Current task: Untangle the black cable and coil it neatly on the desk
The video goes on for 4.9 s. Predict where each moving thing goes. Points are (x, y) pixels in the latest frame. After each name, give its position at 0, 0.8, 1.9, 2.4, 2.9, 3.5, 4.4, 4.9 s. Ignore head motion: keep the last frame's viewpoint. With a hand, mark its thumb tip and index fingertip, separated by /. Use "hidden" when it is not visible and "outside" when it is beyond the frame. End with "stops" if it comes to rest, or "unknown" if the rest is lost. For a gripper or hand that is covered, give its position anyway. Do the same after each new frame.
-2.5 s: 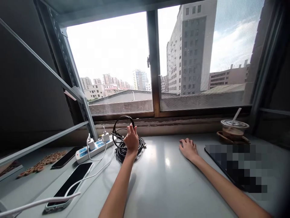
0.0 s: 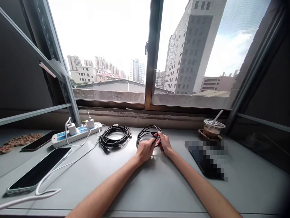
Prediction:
black cable: (149, 137) (151, 138) (150, 136) (153, 136) (153, 136) (157, 140) (152, 137) (150, 133)
left hand: (155, 142)/(155, 145) (130, 123)/(133, 130) unknown

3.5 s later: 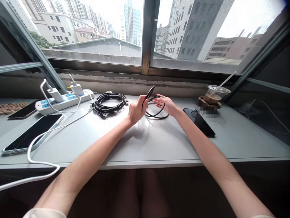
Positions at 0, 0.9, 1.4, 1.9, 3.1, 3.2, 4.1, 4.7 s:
black cable: (155, 105) (149, 103) (146, 99) (146, 102) (143, 100) (143, 100) (150, 108) (145, 111)
left hand: (148, 100)/(147, 101) (137, 94)/(139, 98) (130, 89)/(132, 93) (129, 87)/(132, 93) (123, 81)/(129, 90) (122, 81)/(128, 90) unknown
right hand: (158, 99)/(157, 94) (152, 102)/(147, 99) (154, 98)/(150, 97) (152, 98)/(147, 98) (155, 93)/(150, 92) (157, 92)/(153, 90) (134, 122)/(137, 124) (153, 109)/(153, 108)

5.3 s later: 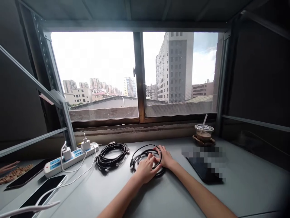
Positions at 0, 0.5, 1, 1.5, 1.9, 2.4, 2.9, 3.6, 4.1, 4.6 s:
black cable: (146, 157) (147, 157) (147, 157) (148, 156) (148, 156) (147, 158) (146, 159) (146, 150) (143, 139) (156, 137)
left hand: (161, 164)/(157, 165) (161, 164)/(158, 164) (160, 164)/(158, 164) (164, 170)/(160, 171) (162, 169)/(160, 172) (167, 171)/(168, 172) (166, 174)/(168, 174) (147, 152)/(148, 150) (132, 139)/(129, 137) (148, 147)/(144, 145)
right hand: (154, 156)/(154, 151) (153, 155)/(154, 151) (154, 155)/(154, 150) (157, 148)/(158, 150) (155, 148)/(157, 151) (155, 154)/(154, 153) (155, 154)/(153, 153) (157, 144)/(158, 151) (152, 114)/(147, 114) (150, 109)/(149, 108)

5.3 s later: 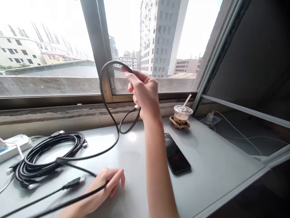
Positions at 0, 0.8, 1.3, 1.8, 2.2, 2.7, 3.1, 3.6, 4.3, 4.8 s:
black cable: (113, 127) (112, 136) (97, 131) (51, 124) (70, 128) (106, 118) (118, 124) (145, 116) (129, 127) (111, 121)
left hand: (125, 170)/(121, 193) (56, 132)/(80, 125) outside/(15, 97) unknown

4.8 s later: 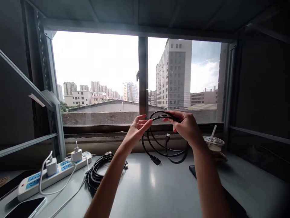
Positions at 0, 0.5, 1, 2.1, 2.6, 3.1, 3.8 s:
black cable: (165, 137) (160, 139) (161, 129) (149, 129) (151, 128) (153, 140) (150, 133)
left hand: (151, 122)/(147, 116) (147, 120)/(142, 135) (158, 136)/(164, 149) (141, 112)/(130, 133) unknown
right hand: (168, 119)/(164, 112) (159, 120)/(157, 116) (161, 116)/(161, 117) (157, 118)/(157, 122) (152, 119)/(156, 132) (151, 133)/(159, 135) (155, 121)/(151, 119)

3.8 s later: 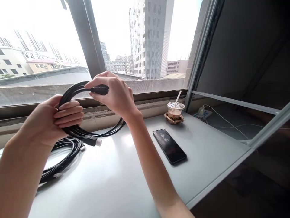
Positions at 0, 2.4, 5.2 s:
black cable: (91, 112) (95, 99) (109, 139)
right hand: (92, 92)/(86, 89) (101, 77)/(93, 74) (118, 122)/(121, 120)

